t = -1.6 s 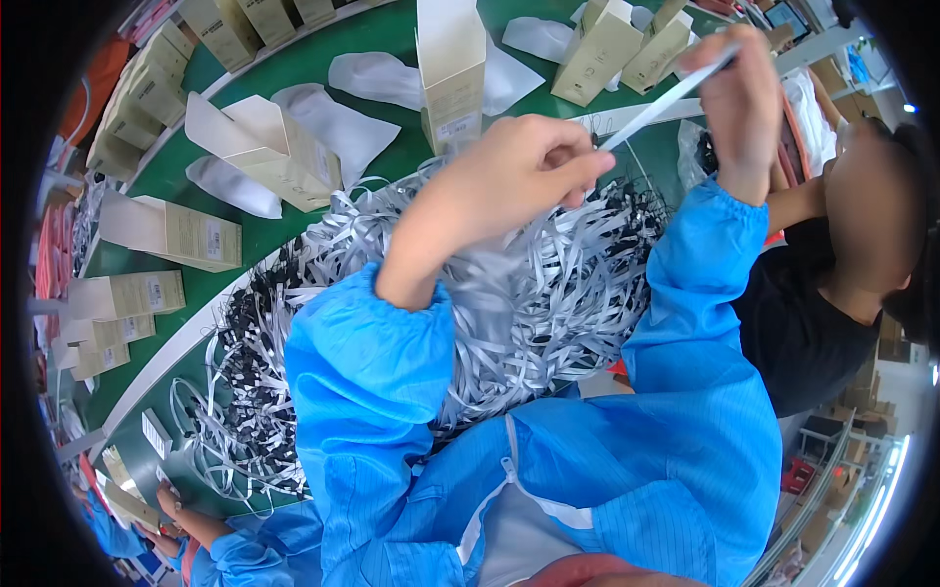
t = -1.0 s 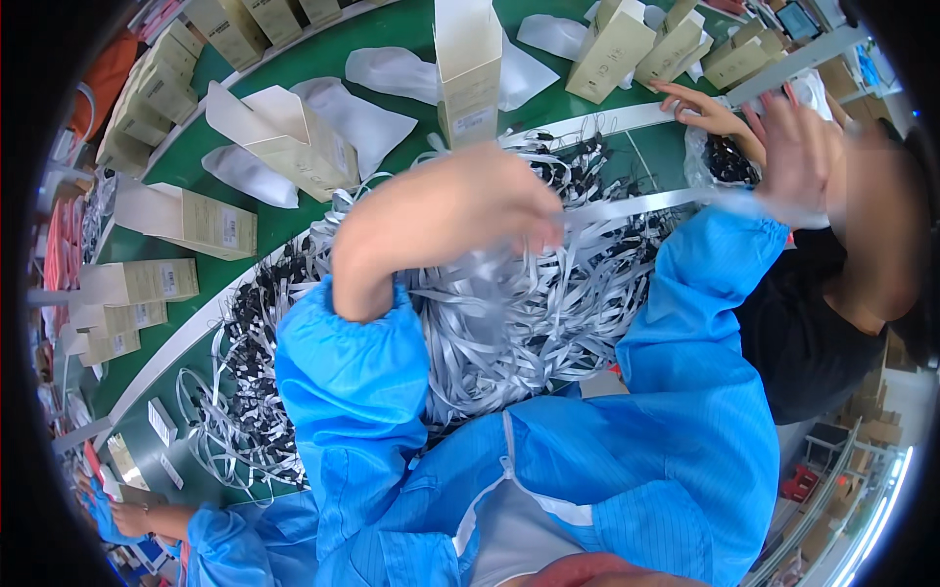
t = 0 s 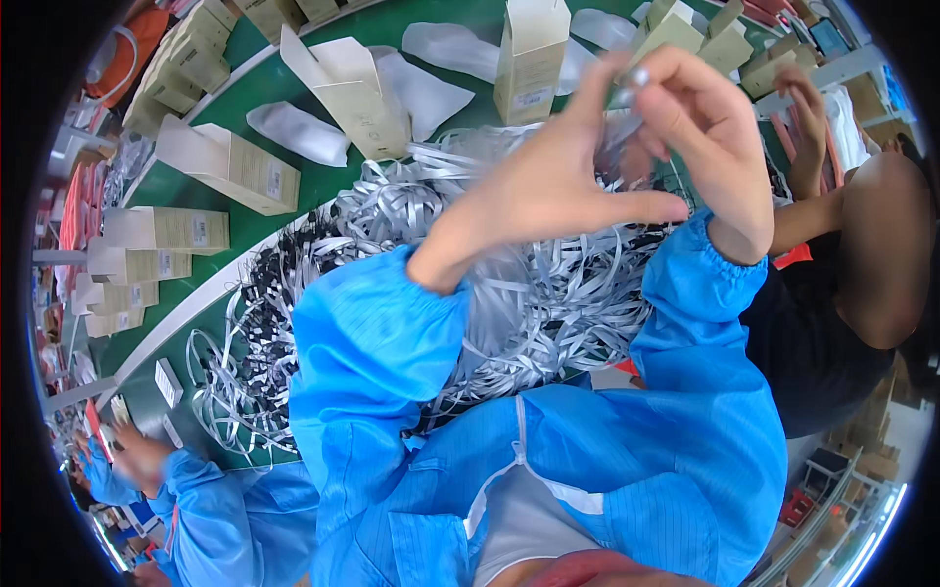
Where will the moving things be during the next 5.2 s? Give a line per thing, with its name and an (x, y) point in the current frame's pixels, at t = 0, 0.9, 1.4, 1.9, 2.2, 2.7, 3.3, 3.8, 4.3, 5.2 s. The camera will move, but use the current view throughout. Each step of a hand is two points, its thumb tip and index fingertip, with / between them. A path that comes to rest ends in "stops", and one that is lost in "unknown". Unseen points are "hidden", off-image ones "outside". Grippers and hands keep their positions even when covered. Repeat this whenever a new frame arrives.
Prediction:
silver ribbon lanyard: (629, 88) (526, 104) (738, 8) hidden hidden hidden hidden hidden hidden hidden
silver ribbon lanyard: hidden hidden hidden hidden hidden hidden (644, 60) (247, 22) (508, 105) (454, 92)
left hand: (670, 220)/(636, 92) (480, 12)/(549, 54) (544, 204)/(520, 178) (520, 201)/(492, 165) (506, 204)/(479, 164) (508, 231)/(490, 187) (417, 103)/(437, 133) unknown
right hand: (645, 87)/(632, 93) (513, 124)/(492, 92) outside (685, 4)/(684, 2) outside (483, 115)/(480, 106) (877, 163)/(837, 74) (535, 47)/(507, 113) (552, 96)/(544, 96) (437, 132)/(417, 78)

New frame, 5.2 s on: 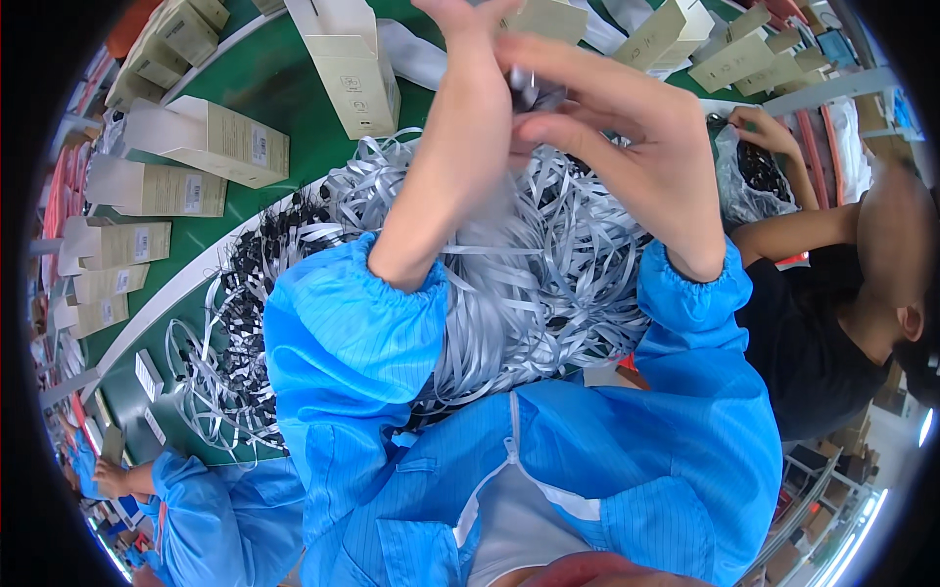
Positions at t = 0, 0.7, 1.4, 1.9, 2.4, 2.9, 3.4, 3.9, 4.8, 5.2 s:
silver ribbon lanyard: (532, 91) (729, 11) hidden hidden hidden hidden hidden hidden hidden hidden
silver ribbon lanyard: hidden hidden hidden (469, 61) (335, 66) (694, 98) (568, 80) (765, 19) hidden hidden
left hand: outside (494, 109)/(477, 102) (507, 114)/(503, 102) outside outside (640, 181)/(657, 171) (573, 15)/outside (594, 159)/(577, 133) (532, 144)/(518, 134) (496, 160)/(482, 127)
right hand: (527, 125)/(513, 76) (751, 3)/outside (641, 49)/(631, 45) (533, 147)/(475, 142) (494, 231)/(464, 221) unknown

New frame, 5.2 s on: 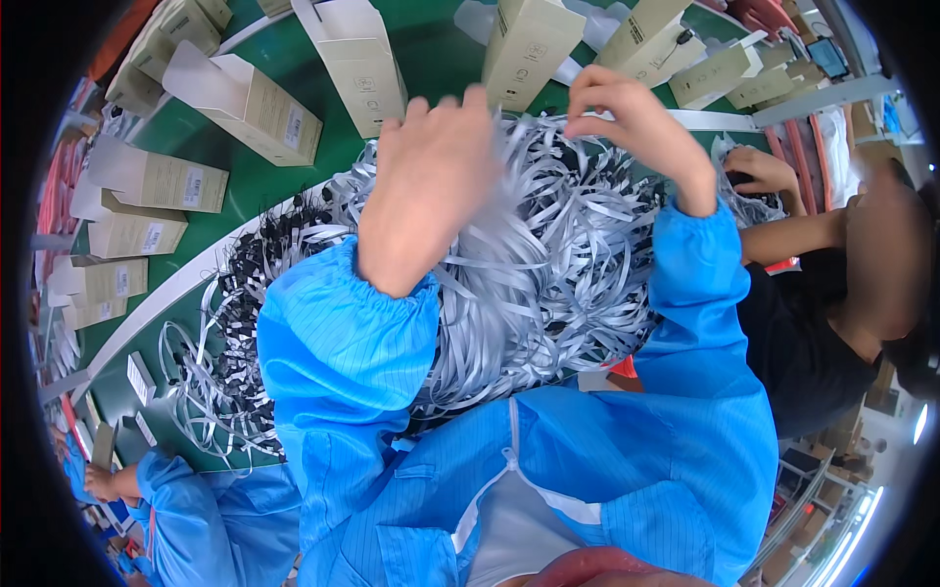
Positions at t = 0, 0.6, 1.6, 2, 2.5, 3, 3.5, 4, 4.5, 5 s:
silver ribbon lanyard: hidden (733, 168) (582, 49) (599, 39) (564, 120) (606, 127) (724, 24) outside (673, 0) (659, 3)
left hand: (484, 156)/(471, 122) (604, 229)/(588, 254) (609, 109)/(601, 129) (671, 144)/(614, 21) (480, 31)/(566, 36) (551, 23)/(599, 57) (555, 49)/(573, 85) (579, 72)/(564, 109) (585, 90)/(559, 125) (576, 145)/(546, 147)

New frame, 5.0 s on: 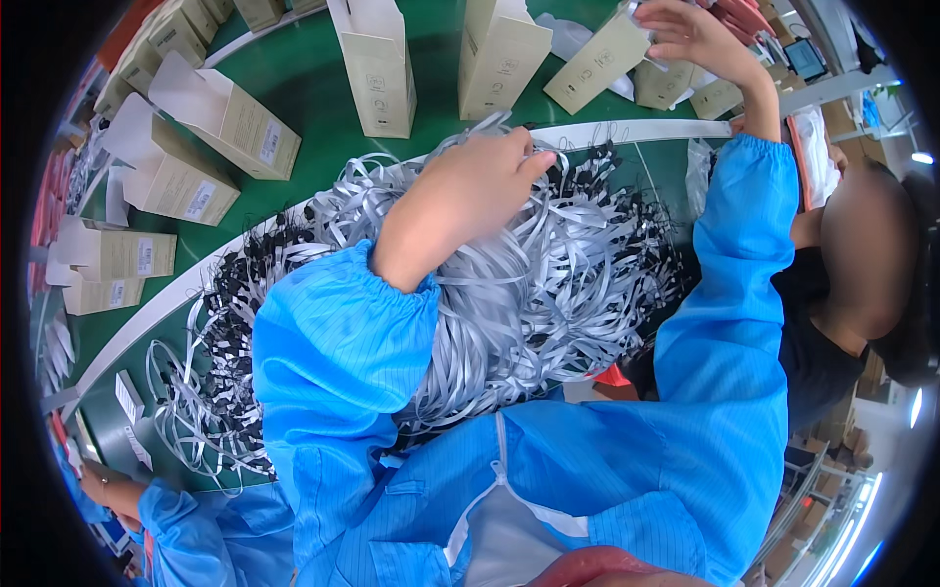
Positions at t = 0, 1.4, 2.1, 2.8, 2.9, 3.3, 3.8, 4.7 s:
silver ribbon lanyard: hidden (680, 141) (566, 64) (585, 44) (587, 42) (590, 44) (615, 29) (660, 6)
left hand: (550, 157)/(520, 160) (602, 199)/(591, 218) outside/(469, 12) (474, 186)/(480, 170) (477, 184)/(482, 170) (476, 177)/(478, 168) (466, 173)/(467, 167) (463, 174)/(462, 167)
right hand: (651, 35)/(641, 19) (882, 105)/(834, 51) outside/(560, 16) outside outside outside (554, 61)/(587, 83) (690, 6)/(683, 2)

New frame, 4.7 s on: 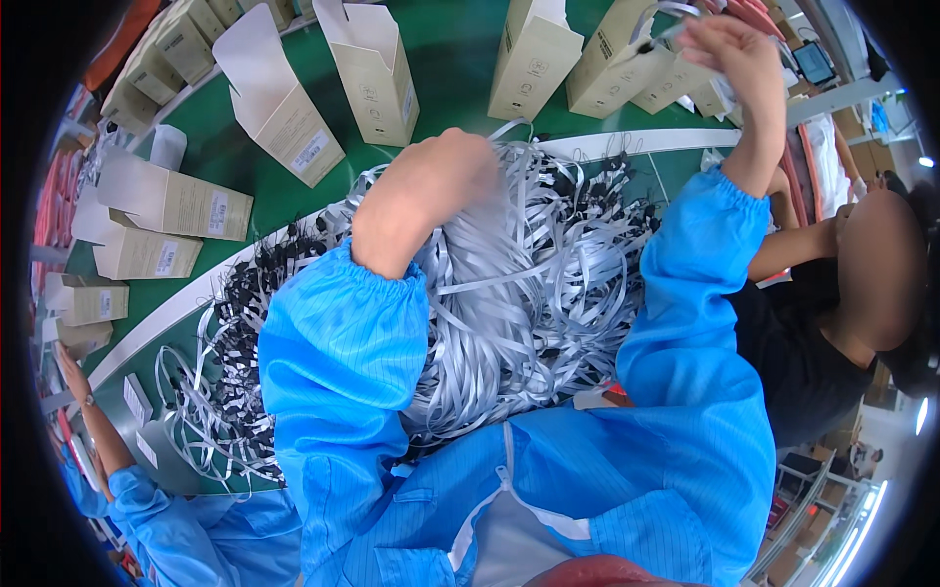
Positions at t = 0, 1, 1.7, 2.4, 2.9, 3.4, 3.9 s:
silver ribbon lanyard: hidden (433, 103) (575, 78) (593, 87) (630, 15) outside outside
silver ribbon lanyard: hidden hidden hidden hidden hidden (488, 132) (512, 115)
left hand: (475, 191)/(474, 184) outside (562, 142)/(564, 154) (528, 133)/(516, 126) (468, 153)/(453, 151) (463, 116)/(459, 114) (497, 95)/(488, 95)
right hand: (690, 23)/(683, 20) (468, 143)/(440, 146) (624, 21)/(593, 71) outside/(591, 4) outside outside (634, 32)/(639, 31)

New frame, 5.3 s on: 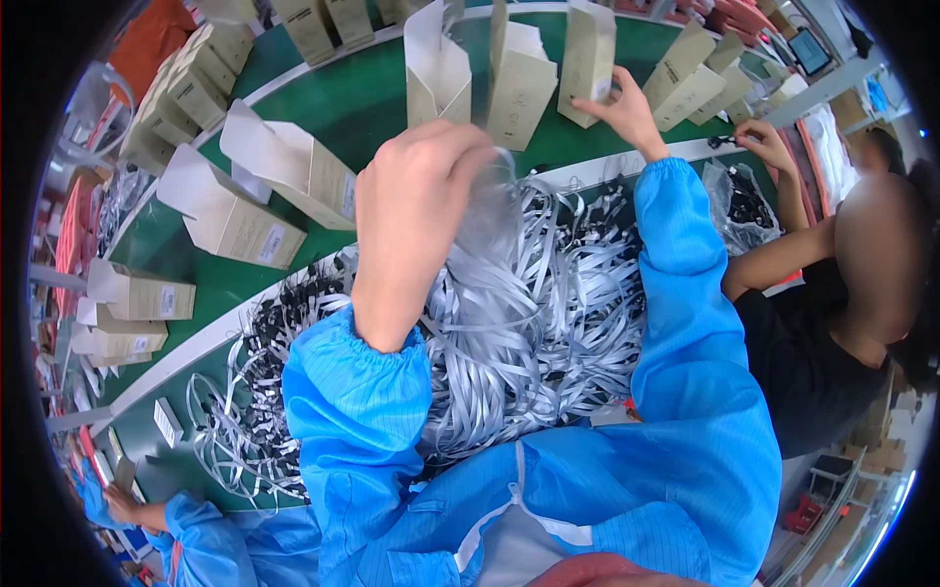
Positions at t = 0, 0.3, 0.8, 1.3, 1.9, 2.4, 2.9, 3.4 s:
silver ribbon lanyard: (421, 37) (421, 37) (421, 37) (438, 38) (593, 93) (668, 117) (544, 225) (574, 221)
silver ribbon lanyard: (499, 164) (504, 182) (469, 188) (475, 196) (515, 181) (490, 181) stops
open beige carton: (587, 66) (630, 73) stops
left hand: (485, 153)/(483, 149) (494, 169)/(487, 168) (543, 236)/(515, 242) (546, 243)/(512, 249) (562, 216)/(569, 186) (664, 191)/(654, 177) (472, 170)/(536, 156) (544, 169)/(553, 178)
right hand: (574, 103)/(596, 69) (621, 130)/(642, 94) (504, 89)/(495, 73) (460, 79)/(447, 59) (591, 81)/(593, 78) (646, 124)/(638, 109) (569, 249)/(559, 222) (586, 244)/(578, 220)

